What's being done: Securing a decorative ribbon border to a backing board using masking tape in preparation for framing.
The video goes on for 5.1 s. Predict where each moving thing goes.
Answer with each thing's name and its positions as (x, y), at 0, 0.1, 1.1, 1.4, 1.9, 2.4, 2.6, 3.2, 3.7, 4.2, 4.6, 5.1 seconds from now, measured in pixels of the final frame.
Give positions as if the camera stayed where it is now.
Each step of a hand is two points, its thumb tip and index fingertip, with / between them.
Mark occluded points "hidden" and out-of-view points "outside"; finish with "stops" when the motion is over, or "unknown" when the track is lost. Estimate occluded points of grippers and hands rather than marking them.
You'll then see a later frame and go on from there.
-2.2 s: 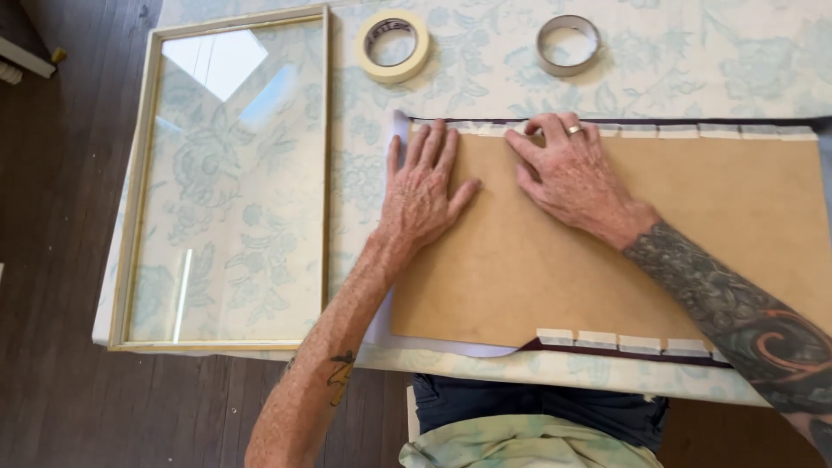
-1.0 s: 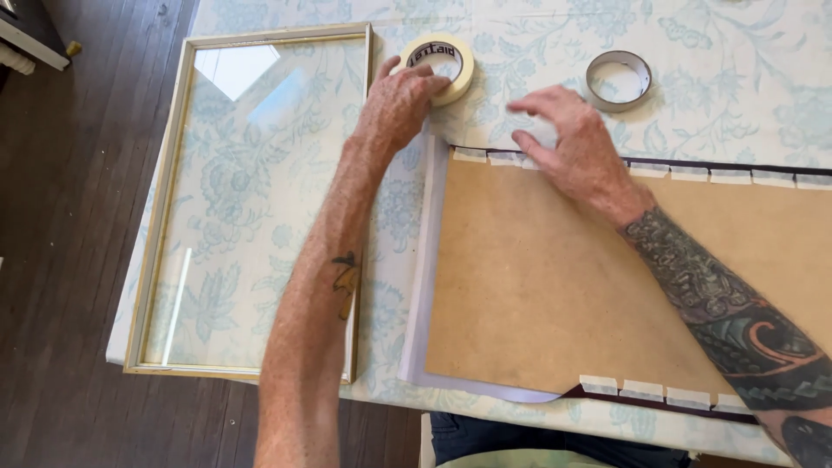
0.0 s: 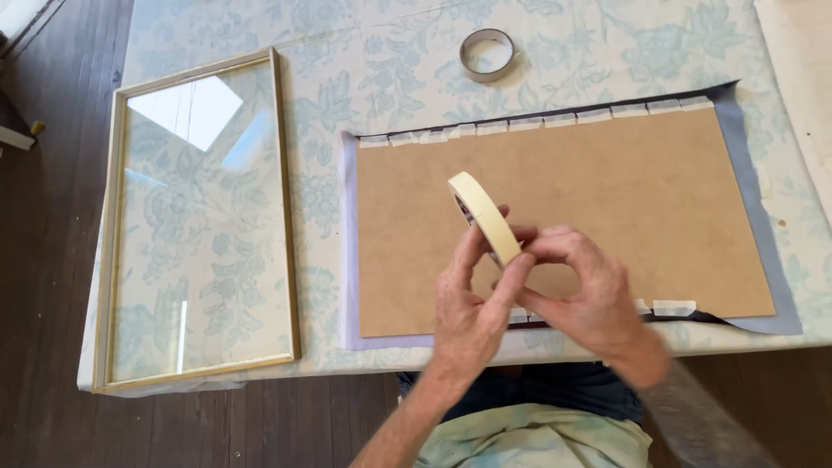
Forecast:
cream masking tape roll: (484, 221) (484, 224) (510, 243) (519, 244) (547, 247) (544, 248) (527, 240) (500, 242) (510, 232) (503, 208) (499, 192) (497, 207)
short strip of masking tape: hidden hidden hidden hidden hidden hidden (576, 259) (554, 251) (567, 242) (558, 222) (555, 319) (587, 339)
left hand: (535, 263)/(510, 214) (530, 272)/(511, 228) (537, 292)/(533, 252) (544, 295)/(543, 255) (567, 297)/(568, 256) (567, 297)/(564, 253) (551, 286)/(548, 239) (537, 262)/(547, 226) (555, 248)/(562, 240) (543, 206)/(542, 211) (530, 212)/(556, 175) (377, 351)/(376, 342)
right hand: (498, 285)/(520, 253) (533, 270)/(539, 245) (555, 284)/(569, 248) (562, 277)/(568, 254) (592, 274)/(597, 263) (598, 252)/(601, 249) (600, 255)/(593, 259) (568, 256)/(575, 226) (563, 246)/(573, 232) (556, 230)/(563, 228) (564, 331)/(574, 258) (593, 340)/(594, 329)

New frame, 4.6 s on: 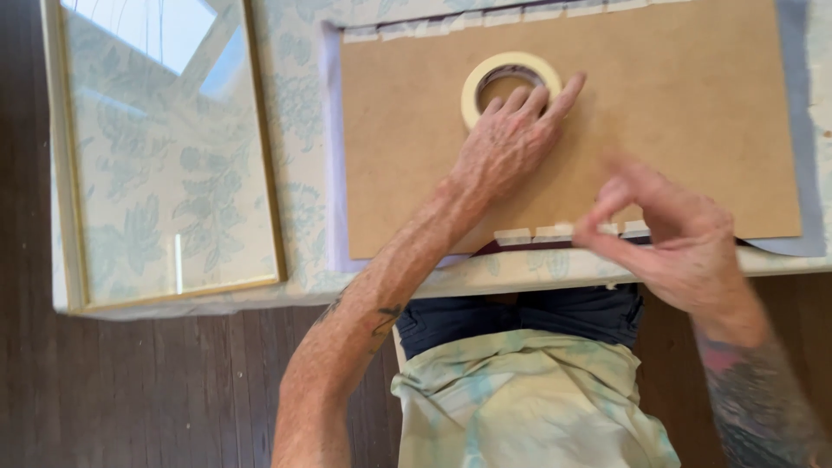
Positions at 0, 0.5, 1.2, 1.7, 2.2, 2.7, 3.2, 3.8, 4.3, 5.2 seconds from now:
short strip of masking tape: (572, 231) (601, 256) (500, 247) (484, 247) (499, 233) (482, 241) (477, 244) stops
left hand: (543, 122)/(580, 72) (370, 270)/(369, 262) (383, 274)/(365, 253) (398, 272)/(364, 253) (464, 262)/(451, 254) (455, 255)/(456, 253) (447, 252)/(448, 246) (444, 252)/(449, 246) (444, 253)/(451, 241) (469, 263)/(462, 251)
right hand: (579, 246)/(603, 159) (607, 258)/(612, 245) (512, 256)/(505, 245) (493, 251)/(492, 242) (510, 233)/(509, 217) (485, 235)/(495, 225) (479, 239)/(494, 225) (476, 241)/(487, 226) (473, 243)/(484, 231) (488, 246)/(485, 218)

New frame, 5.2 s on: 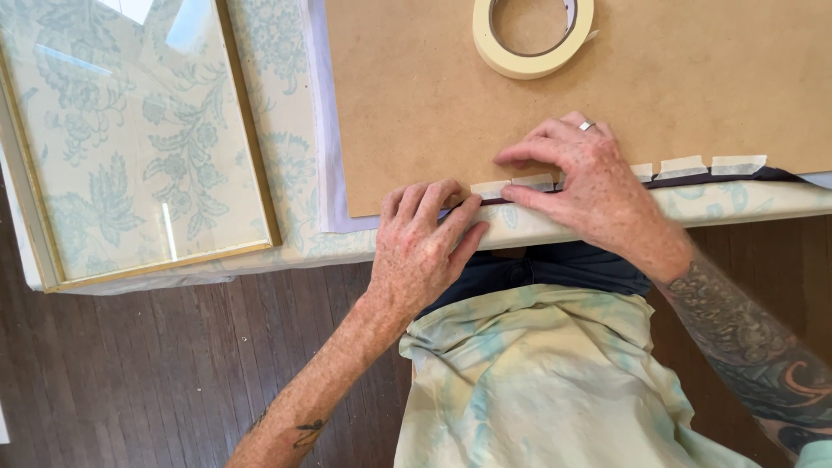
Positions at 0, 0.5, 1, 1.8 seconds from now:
left hand: (484, 215)/(476, 201) (485, 200)/(477, 200) (482, 193)/(475, 197) (477, 193)/(470, 194)
right hand: (505, 194)/(500, 162) (504, 197)/(509, 188) (497, 197)/(515, 188) (505, 190)/(507, 171)

